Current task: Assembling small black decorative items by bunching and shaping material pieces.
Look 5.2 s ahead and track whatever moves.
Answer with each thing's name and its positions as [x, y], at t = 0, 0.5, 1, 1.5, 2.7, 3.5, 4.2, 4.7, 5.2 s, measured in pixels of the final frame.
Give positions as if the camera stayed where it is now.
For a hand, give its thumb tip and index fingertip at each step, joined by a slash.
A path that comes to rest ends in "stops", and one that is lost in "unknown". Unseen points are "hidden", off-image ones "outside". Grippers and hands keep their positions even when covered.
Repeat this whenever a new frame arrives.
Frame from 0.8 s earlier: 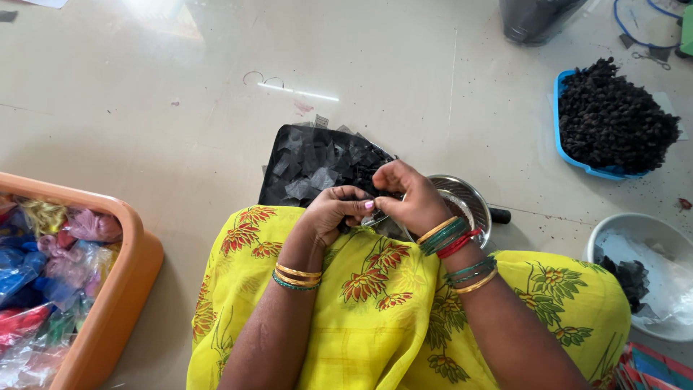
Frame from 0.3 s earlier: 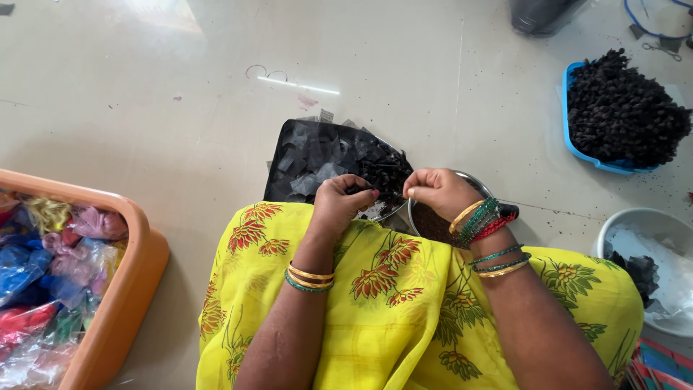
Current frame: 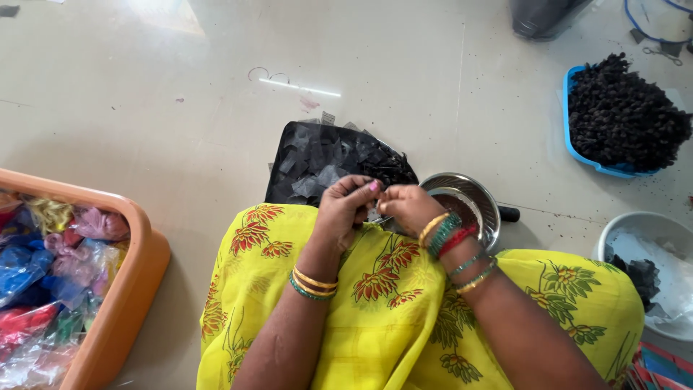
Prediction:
small black fabric bundle: [374, 196] [369, 189] [376, 198] [359, 189] [352, 186] [347, 189] [348, 187] [343, 187] [335, 182]
left hand: [373, 185]/[373, 183] [381, 188]/[379, 189] [377, 195]/[376, 192] [369, 189]/[363, 180] [345, 178]/[349, 173] [346, 177]/[341, 176] [340, 173]/[343, 168] [359, 181]/[358, 179] [348, 176]/[346, 179]
right hand: [381, 207]/[379, 207] [409, 170]/[406, 171] [387, 193]/[384, 195] [438, 174]/[425, 143] [389, 211]/[364, 174] [394, 207]/[406, 135] [389, 215]/[368, 166] [485, 165]/[498, 124] [519, 156]/[538, 135]

